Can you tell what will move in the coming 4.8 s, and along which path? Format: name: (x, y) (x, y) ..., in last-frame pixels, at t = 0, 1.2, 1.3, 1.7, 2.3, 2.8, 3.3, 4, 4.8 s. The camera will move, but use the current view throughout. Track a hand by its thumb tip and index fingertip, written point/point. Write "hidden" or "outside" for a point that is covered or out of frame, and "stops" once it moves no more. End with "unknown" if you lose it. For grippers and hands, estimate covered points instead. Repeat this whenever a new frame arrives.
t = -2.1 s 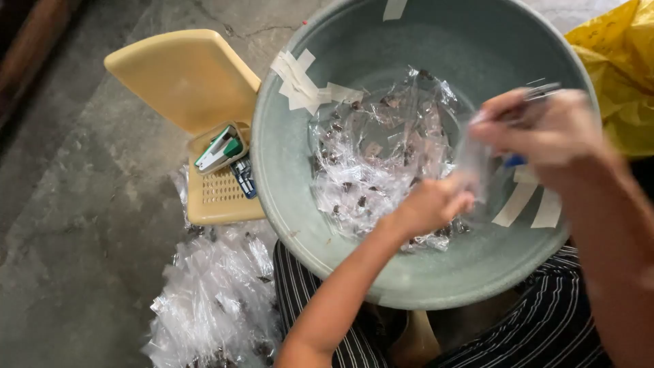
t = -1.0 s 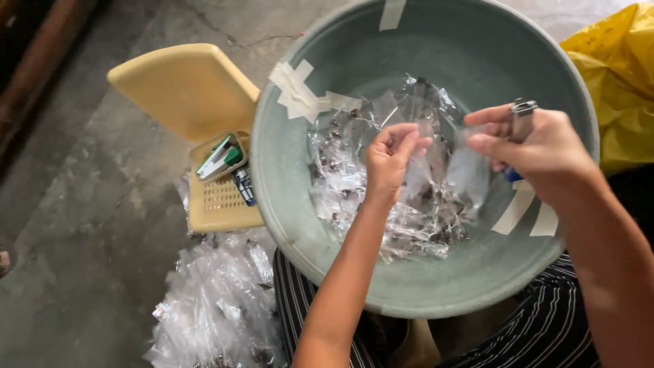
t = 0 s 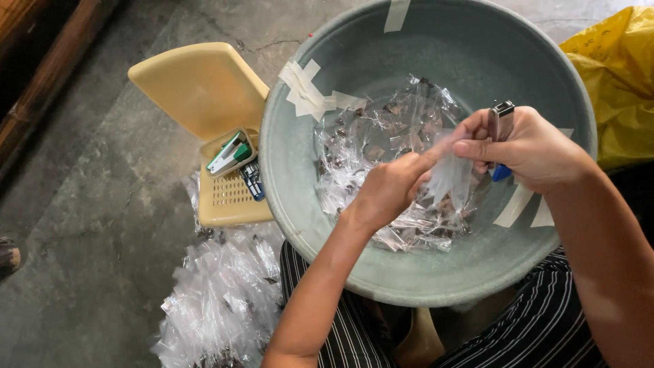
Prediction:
blue and metal stapler: (501, 135) (482, 122) (487, 120) (515, 125) (567, 132) hidden hidden (535, 121) (549, 124)
bunch of clear plastic packets: (452, 172) (436, 200) (429, 202) (205, 328) hidden hidden hidden hidden hidden
bunch of clear plastic packets: hidden hidden hidden hidden (482, 148) (518, 149) (547, 149) (469, 152) (476, 152)
left hand: (427, 177)/(448, 139) (431, 225)/(433, 226) (411, 239)/(413, 241) (208, 344)/(185, 343) (393, 147)/(381, 135) (421, 118)/(420, 117) (419, 140)/(412, 137) (468, 140)/(458, 123) (462, 149)/(474, 144)
right hand: (456, 149)/(456, 152) (469, 87)/(467, 128) (477, 83)/(474, 122) (438, 188)/(446, 183) (509, 130)/(509, 136) unknown

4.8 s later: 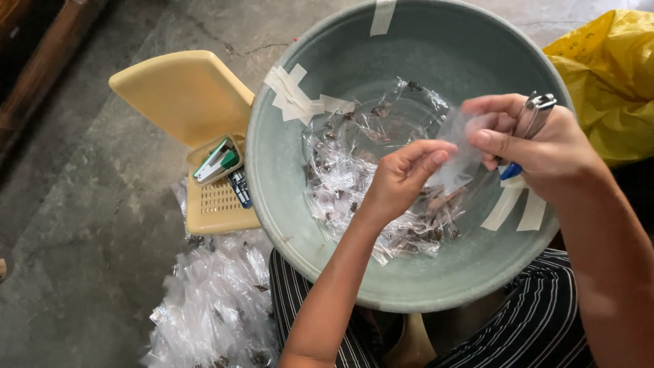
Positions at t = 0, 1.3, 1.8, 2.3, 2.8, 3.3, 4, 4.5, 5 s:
blue and metal stapler: (527, 131) (511, 133) (493, 126) (476, 127) hidden hidden (449, 168) (548, 137) (549, 158)
bunch of clear plastic packets: (457, 158) (450, 160) (443, 157) (438, 197) (170, 313) hidden hidden hidden hidden
bunch of clear plastic packets: hidden hidden hidden hidden hidden hidden (413, 178) (476, 131) (491, 165)
left hand: (443, 156)/(454, 151) (443, 145)/(447, 136) (437, 157)/(443, 180) (442, 221)/(444, 223) (198, 328)/(177, 331) (241, 267)/(242, 247) (401, 178)/(400, 179) (384, 165)/(377, 161) (378, 184)/(375, 184)
right hand: (477, 139)/(470, 124) (463, 137)/(462, 135) (469, 102)/(475, 91) (463, 85)/(455, 133) (385, 255)/(387, 248) (443, 182)/(447, 186) (421, 173)/(427, 166) (501, 120)/(508, 111) (511, 124)/(511, 121)

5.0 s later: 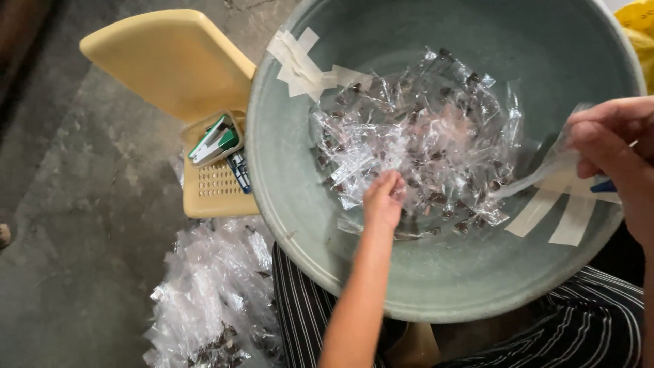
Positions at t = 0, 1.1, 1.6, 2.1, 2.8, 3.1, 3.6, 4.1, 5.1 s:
blue and metal stapler: (623, 172) (564, 142) (544, 159) (612, 148) (591, 147) (558, 159) (544, 169) (620, 174) (588, 120)
bunch of clear plastic packets: (542, 172) (478, 170) (475, 183) (494, 162) (497, 165) (479, 183) (454, 181) (522, 145) (483, 155)
left hand: (394, 171)/(392, 171) (474, 155)/(452, 128) (469, 164)/(452, 144) (440, 187)/(442, 179) (361, 123)/(363, 124) (381, 116)/(384, 98) (474, 189)/(465, 136) (352, 122)/(331, 119) (481, 166)/(488, 193)
right hand: (578, 124)/(578, 118) (509, 128)/(503, 127) (487, 173)/(473, 156) (541, 138)/(554, 130) (522, 138)/(534, 134) (496, 167)/(496, 161) (487, 177)/(490, 180) (568, 136)/(580, 137) (532, 102)/(531, 88)

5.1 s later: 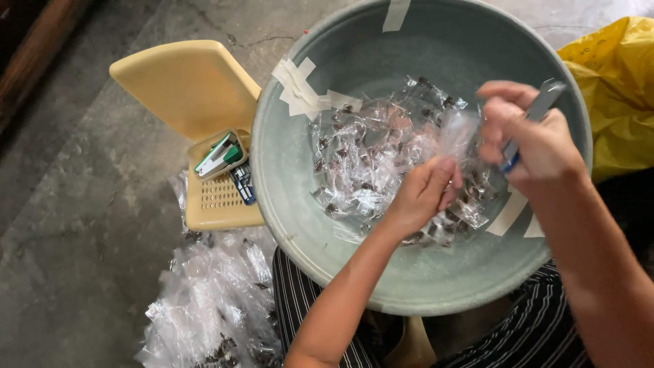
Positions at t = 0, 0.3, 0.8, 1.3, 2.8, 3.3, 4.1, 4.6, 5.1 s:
blue and metal stapler: (529, 121) (483, 144) (510, 124) hidden (501, 142) (501, 159) (535, 146) (537, 147) (506, 148)
bunch of clear plastic packets: (453, 153) (438, 157) (358, 218) (207, 331) hidden hidden hidden hidden hidden
bunch of clear plastic packets: hidden hidden hidden hidden (441, 170) (445, 183) (452, 166) (465, 175) (441, 164)
left hand: (451, 162)/(460, 186) (441, 163)/(443, 179) (346, 255)/(351, 254) (216, 341)/(194, 342) (334, 173)/(345, 141) (346, 163)/(348, 168) (364, 194)/(360, 181) (346, 180)/(341, 174) (374, 128)/(365, 114)
right hand: (486, 109)/(485, 99) (467, 111)/(442, 123) (492, 95)/(491, 121) (402, 213)/(413, 208) (455, 142)/(451, 142) (465, 168)/(463, 173) (487, 144)/(492, 139) (483, 144)/(484, 139) (459, 152)/(460, 143)

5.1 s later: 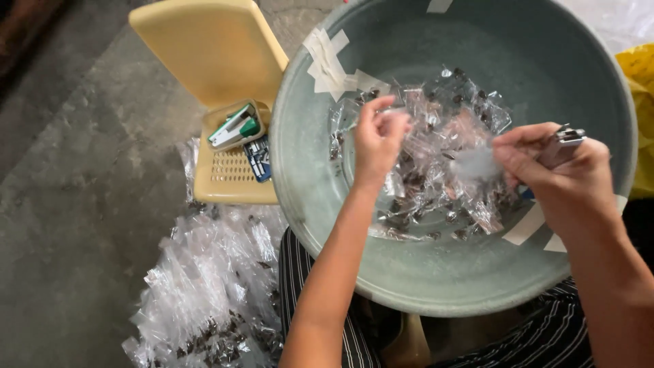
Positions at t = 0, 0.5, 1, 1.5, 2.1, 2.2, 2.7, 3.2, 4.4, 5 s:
blue and metal stapler: (552, 155) (532, 160) (521, 165) (596, 168) (580, 159) (563, 166) (529, 170) (544, 138) hidden (495, 180)
bunch of clear plastic packets: (475, 164) (460, 184) (449, 184) (520, 155) (482, 170) (476, 172) (453, 189) (462, 174) (205, 305) hidden
left hand: (404, 117)/(394, 101) (470, 170)/(454, 113) (466, 187)/(456, 125) (388, 188)/(394, 185) (375, 163)/(378, 164) (385, 152)/(391, 143) (449, 201)/(470, 136) (458, 177)/(464, 204) (208, 324)/(191, 318) (356, 152)/(351, 142)
right hand: (497, 154)/(500, 144) (479, 168)/(481, 176) (473, 178)/(473, 175) (562, 150)/(581, 146) (514, 147)/(527, 146) (502, 157)/(511, 155) (473, 177)/(472, 171) (501, 112)/(502, 109) (361, 223)/(373, 224) (448, 185)/(438, 174)

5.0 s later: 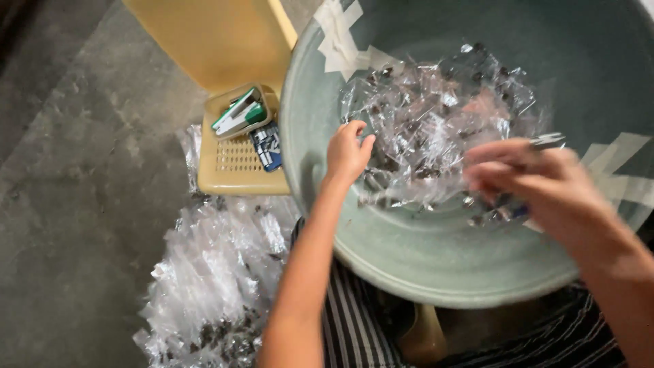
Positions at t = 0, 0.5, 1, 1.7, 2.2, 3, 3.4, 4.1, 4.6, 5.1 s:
blue and metal stapler: (533, 169) (640, 147) (566, 153) (594, 172) (613, 185) (642, 146) (592, 137) outside outside (609, 154)
bunch of clear plastic packets: (450, 186) (548, 158) (500, 153) (570, 149) (554, 156) (543, 146) (505, 158) (547, 167) (557, 143) (514, 167)
left hand: (370, 139)/(364, 128) (389, 103)/(392, 97) (498, 152)/(484, 103) (387, 85)/(376, 68) (345, 130)/(344, 129) (371, 113)/(369, 111) (475, 107)/(445, 67) (468, 203)/(468, 201) (358, 172)/(364, 175) (462, 123)/(465, 91)
right hand: (480, 175)/(467, 162) (563, 140)/(560, 132) (512, 151)/(501, 131) (605, 163)/(603, 155) (586, 143)/(597, 129) (568, 134)/(578, 132) (535, 141)/(531, 106) (596, 131)/(609, 121) (591, 124)/(603, 118) (542, 157)/(540, 135)

